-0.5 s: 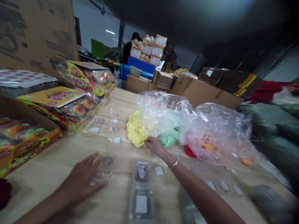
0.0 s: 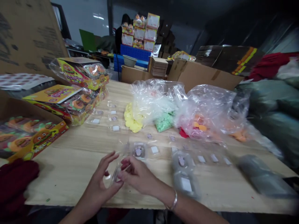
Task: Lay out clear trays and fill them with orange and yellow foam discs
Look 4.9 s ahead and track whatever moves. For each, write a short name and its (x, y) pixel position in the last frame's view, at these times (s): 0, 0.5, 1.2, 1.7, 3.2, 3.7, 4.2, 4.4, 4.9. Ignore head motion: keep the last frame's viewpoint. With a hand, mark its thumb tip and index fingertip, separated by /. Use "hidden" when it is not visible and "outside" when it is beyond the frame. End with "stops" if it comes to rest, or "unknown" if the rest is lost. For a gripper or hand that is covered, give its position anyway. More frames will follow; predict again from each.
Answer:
stack of clear trays: (138, 154) (128, 162) (112, 164) (113, 164) (112, 166) (112, 162) (116, 167) (117, 172) (118, 171)
clear plastic tray: (117, 171) (73, 141) stops
clear plastic tray: hidden hidden (126, 156) hidden (96, 145) stops
clear plastic tray: hidden hidden hidden hidden hidden (52, 178) (49, 183) stops
clear plastic tray: hidden hidden hidden hidden hidden hidden (77, 186) (80, 180) (80, 184)
right hand: (124, 169)/(123, 164) (135, 166)/(136, 155) (131, 155)/(134, 158) (121, 164)/(123, 156) (106, 189)/(108, 176) (97, 187)/(100, 185) (111, 191)/(111, 189) (113, 200)/(113, 197) (111, 200)/(114, 197)

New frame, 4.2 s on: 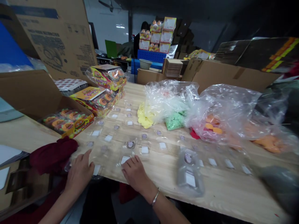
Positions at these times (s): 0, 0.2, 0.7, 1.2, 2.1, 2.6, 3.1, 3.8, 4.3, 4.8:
stack of clear trays: (128, 152) (128, 156) (128, 155) (134, 156) hidden hidden hidden hidden hidden hidden
stack of clear trays: (189, 170) (189, 170) (189, 170) (189, 170) (189, 170) (189, 170) (189, 170) (189, 170) (198, 157) (210, 168)
clear plastic tray: hidden hidden hidden hidden (123, 176) (123, 169) (123, 169) (123, 169) (123, 169) hidden
left hand: (91, 161)/(90, 153) (117, 163)/(116, 155) (114, 172)/(114, 163) (121, 160)/(123, 157) (127, 163)/(125, 158) (126, 149)/(124, 140) (128, 144)/(127, 139) (135, 157)/(137, 144) (148, 152)/(148, 143) (180, 148)/(181, 147)
right hand: (123, 171)/(123, 169) (124, 177)/(124, 175) (123, 176)/(125, 174) (139, 171)/(138, 171) (148, 190)/(149, 194) (147, 152)/(149, 143) (137, 146)/(141, 139) (144, 143)/(144, 144) (169, 161)/(169, 155) (200, 189)/(199, 175)

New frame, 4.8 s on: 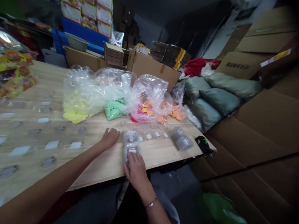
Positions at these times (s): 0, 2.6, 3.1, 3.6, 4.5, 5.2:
stack of clear trays: (132, 144) (135, 137) (135, 137) (135, 137) hidden (125, 152)
clear plastic tray: (139, 135) (139, 135) (123, 132) (118, 128) (107, 121) (107, 121)
clear plastic tray: (156, 131) (156, 131) (156, 131) (148, 130) (131, 124) (131, 124)
clear plastic tray: (164, 132) (164, 132) (164, 132) (159, 130) (150, 126) (140, 122)
left hand: (117, 137)/(120, 135) (117, 108)/(116, 105) (122, 134)/(126, 126) unknown

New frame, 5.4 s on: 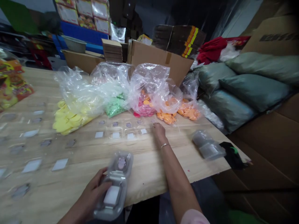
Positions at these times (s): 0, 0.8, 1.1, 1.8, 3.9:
stack of clear trays: (116, 182) (114, 177) (116, 180) (168, 160) (179, 144)
left hand: (113, 181)/(110, 170) (116, 177)/(107, 166) (112, 178)/(111, 171) (158, 158)/(159, 160) unknown
right hand: (155, 127)/(153, 127) (125, 173)/(127, 164) (128, 176)/(128, 170) (180, 159)/(179, 156) (186, 149)/(188, 152)

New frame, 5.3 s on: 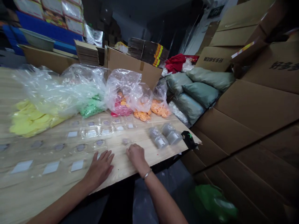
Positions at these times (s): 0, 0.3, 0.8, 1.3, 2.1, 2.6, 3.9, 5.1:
stack of clear trays: (157, 138) (156, 135) (155, 134) (157, 137) (158, 136) (157, 136) (108, 165) outside
clear plastic tray: (99, 151) (99, 152) (91, 157) stops
clear plastic tray: (128, 146) (120, 152) (118, 150) (113, 148) (115, 149) (115, 150) hidden (97, 154)
clear plastic tray: hidden hidden (150, 134) (126, 152) stops
clear plastic tray: hidden hidden hidden hidden (145, 138) (135, 148) stops
clear plastic tray: hidden hidden hidden hidden hidden hidden (151, 140) (140, 144)
left hand: (108, 164)/(113, 157) (111, 164)/(112, 154) (114, 162)/(120, 159) (110, 168)/(121, 158) (126, 171)/(130, 159) (125, 175)/(131, 165) (108, 166)/(114, 162) outside
right hand: (129, 148)/(131, 150) (154, 141)/(156, 141) (151, 141)/(151, 142) (159, 140)/(161, 144) (149, 142)/(149, 145) (158, 146)/(160, 142) (149, 144)/(149, 146) outside

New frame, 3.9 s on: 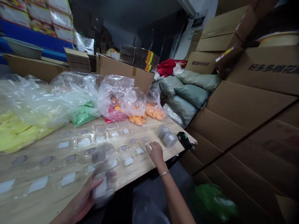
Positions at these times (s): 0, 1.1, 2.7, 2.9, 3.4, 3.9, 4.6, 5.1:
stack of clear trays: (104, 174) outside hidden (26, 124) outside outside outside outside
clear plastic tray: (148, 144) (137, 149) stops
bag of yellow foam discs: (21, 121) (21, 121) hidden (14, 115) (11, 108) outside stops
left hand: (104, 174)/(110, 170) outside unknown
right hand: (145, 148)/(146, 150) outside unknown

